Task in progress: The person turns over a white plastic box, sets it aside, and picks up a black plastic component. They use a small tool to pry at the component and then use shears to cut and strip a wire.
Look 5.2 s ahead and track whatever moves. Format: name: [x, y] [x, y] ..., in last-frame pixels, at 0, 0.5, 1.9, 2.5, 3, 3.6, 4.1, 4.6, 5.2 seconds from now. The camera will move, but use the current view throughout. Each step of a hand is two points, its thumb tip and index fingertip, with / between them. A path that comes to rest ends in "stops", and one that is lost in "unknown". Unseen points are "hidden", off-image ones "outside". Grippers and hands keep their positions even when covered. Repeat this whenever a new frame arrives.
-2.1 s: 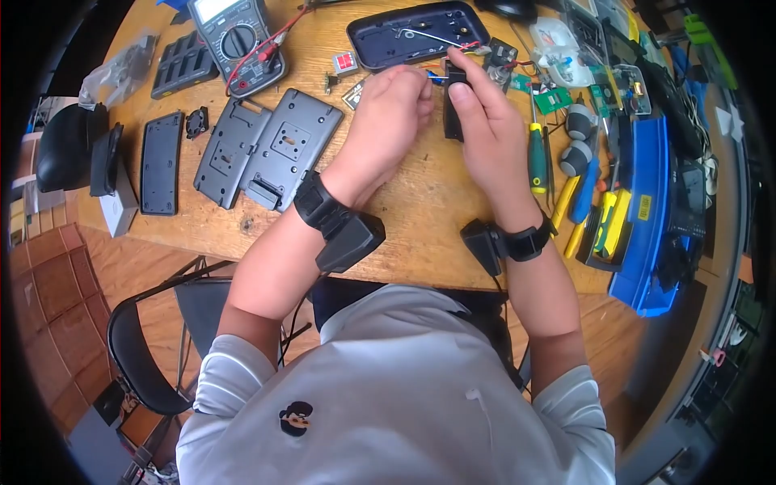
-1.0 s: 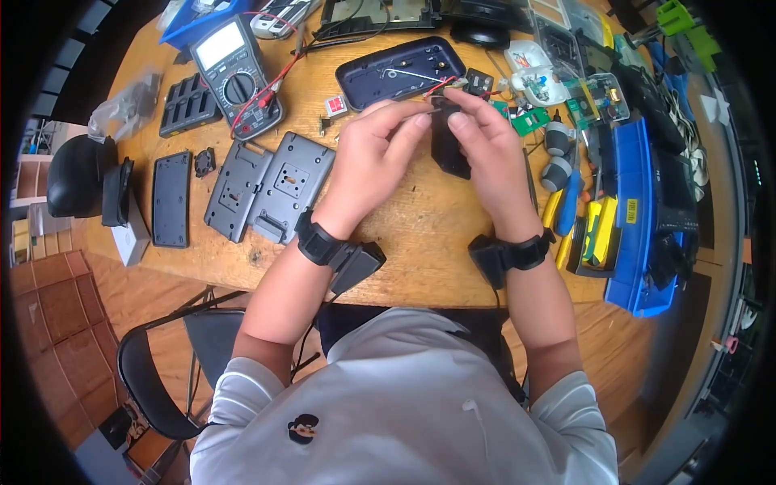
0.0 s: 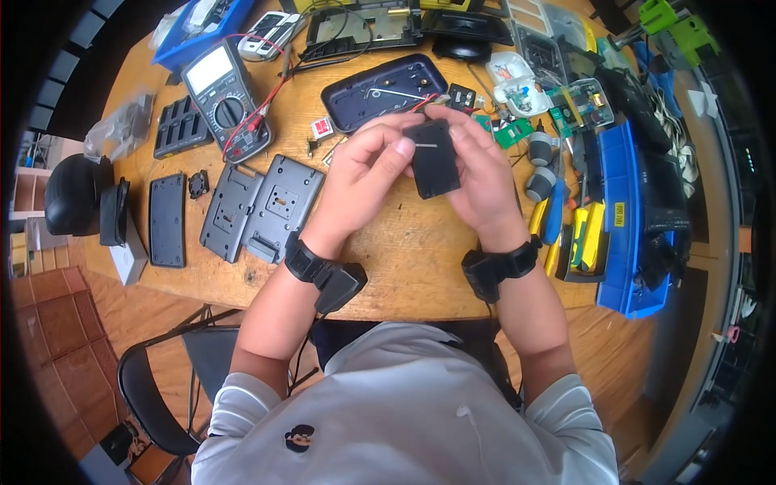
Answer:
black rectangular plastic component: [433, 159] [423, 153] [415, 170] [403, 165] [404, 169] [404, 173] [398, 175] [396, 176] [398, 182]
small thin metal pin tool: [426, 145] hidden [449, 125] [445, 127] [444, 134] [420, 146] hidden hidden hidden
left hand: [404, 142]/[415, 153] [402, 137]/[403, 156] [412, 155]/[414, 139] [401, 135]/[408, 128] [415, 154]/[414, 130] [420, 160]/[420, 138] [417, 162]/[417, 140] [411, 161]/[417, 142] [418, 153]/[417, 145]
right hand: [457, 127]/[425, 110] [439, 134]/[433, 120] [451, 137]/[454, 106] [453, 133]/[453, 119] [444, 138]/[447, 122] [429, 152]/[434, 143] [419, 161]/[422, 153] [421, 159]/[424, 147] [419, 166]/[425, 156]

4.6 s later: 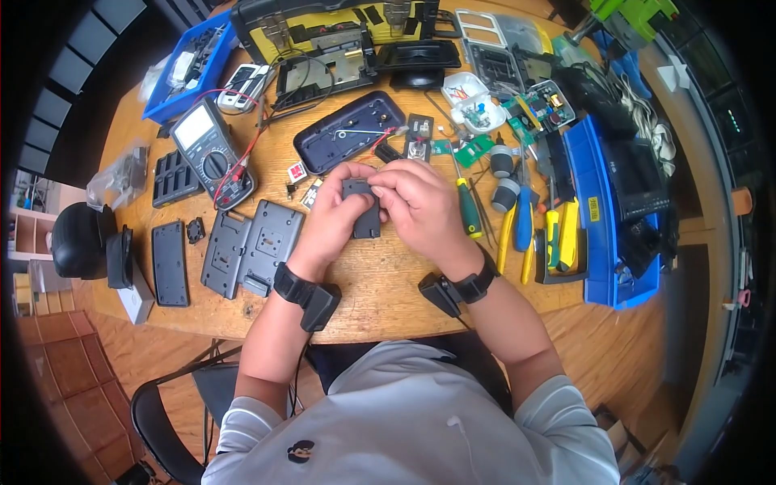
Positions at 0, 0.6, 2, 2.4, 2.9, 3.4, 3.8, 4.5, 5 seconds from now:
black rectangular plastic component: [361, 209] [362, 214] [361, 218] [361, 215] [363, 216] [363, 224] [358, 231] [355, 222] [356, 219]
left hand: [372, 194]/[377, 176] [374, 186]/[376, 179] [381, 199]/[380, 191] [376, 190]/[378, 185] [387, 196]/[381, 186] [388, 207]/[388, 194] [388, 222]/[388, 205] [382, 207]/[386, 188] [384, 203]/[383, 184]
right hand: [378, 192]/[377, 180] [376, 198]/[379, 189] [380, 207]/[381, 203] [375, 200]/[381, 193] [381, 201]/[390, 201] [384, 210]/[395, 210] [382, 224]/[393, 223] [373, 211]/[378, 208] [375, 207]/[374, 204]

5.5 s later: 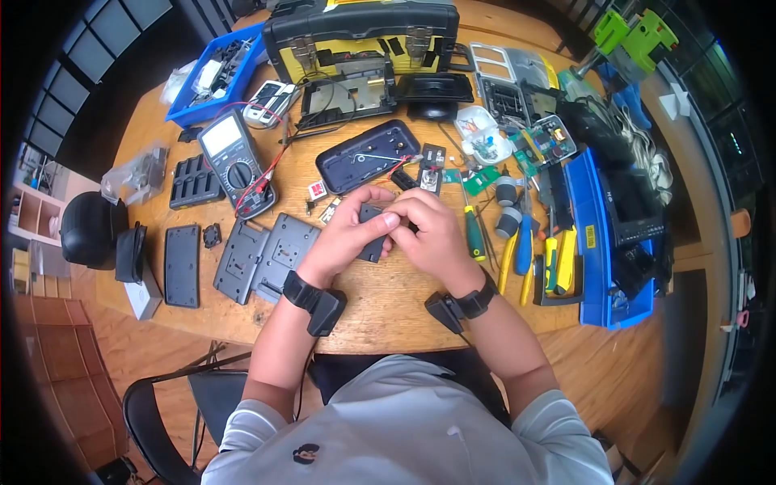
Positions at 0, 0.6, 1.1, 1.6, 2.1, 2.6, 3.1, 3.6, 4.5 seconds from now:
left hand: [396, 214]/[396, 199] [399, 213]/[404, 208] [400, 221]/[409, 216] [398, 221]/[406, 215] [396, 217]/[401, 202] [401, 221]/[405, 206] [402, 218]/[402, 202] [400, 211]/[403, 198] [395, 207]/[399, 195]

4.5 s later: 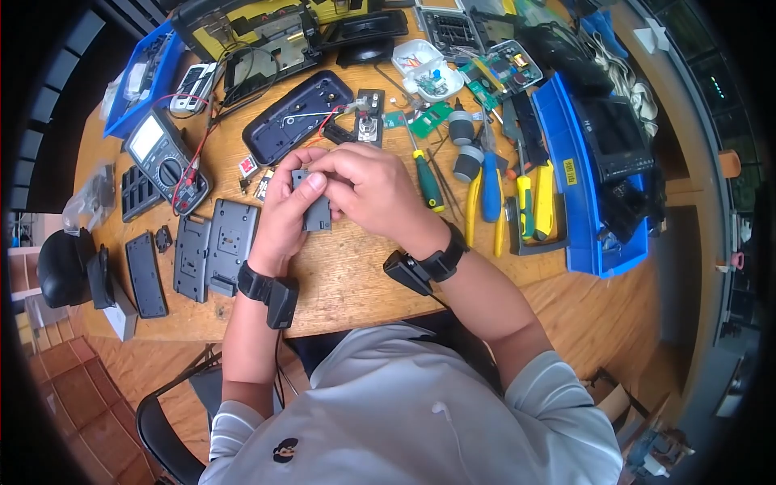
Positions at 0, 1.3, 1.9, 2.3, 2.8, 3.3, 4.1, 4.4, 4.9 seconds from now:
right hand: [318, 179]/[317, 168] [319, 182]/[325, 175] [322, 183]/[325, 176] stops

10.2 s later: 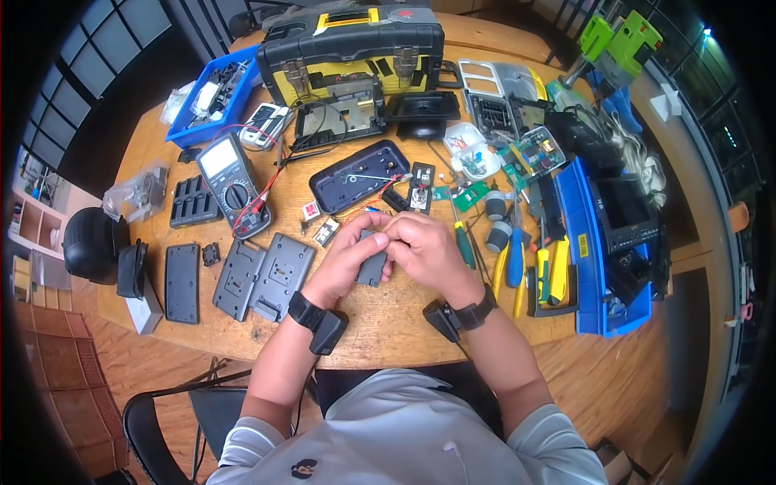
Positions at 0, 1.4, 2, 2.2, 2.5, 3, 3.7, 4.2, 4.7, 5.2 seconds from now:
black rectangular plastic component: [372, 258] [350, 275] [375, 254] [376, 256] [374, 256] stops
left hand: [384, 233]/[395, 227] [381, 280]/[391, 256] [385, 225]/[388, 217] [382, 223]/[390, 219] [384, 224]/[395, 223] [388, 228]/[389, 217] [390, 241]/[392, 228] [386, 236]/[390, 221] stops
right hand: [388, 242]/[389, 240] [372, 276]/[380, 272] [386, 234]/[389, 231] [388, 234]/[389, 231] [388, 238]/[389, 234] [387, 237]/[387, 233] [384, 245]/[392, 244] [384, 242]/[386, 238] stops

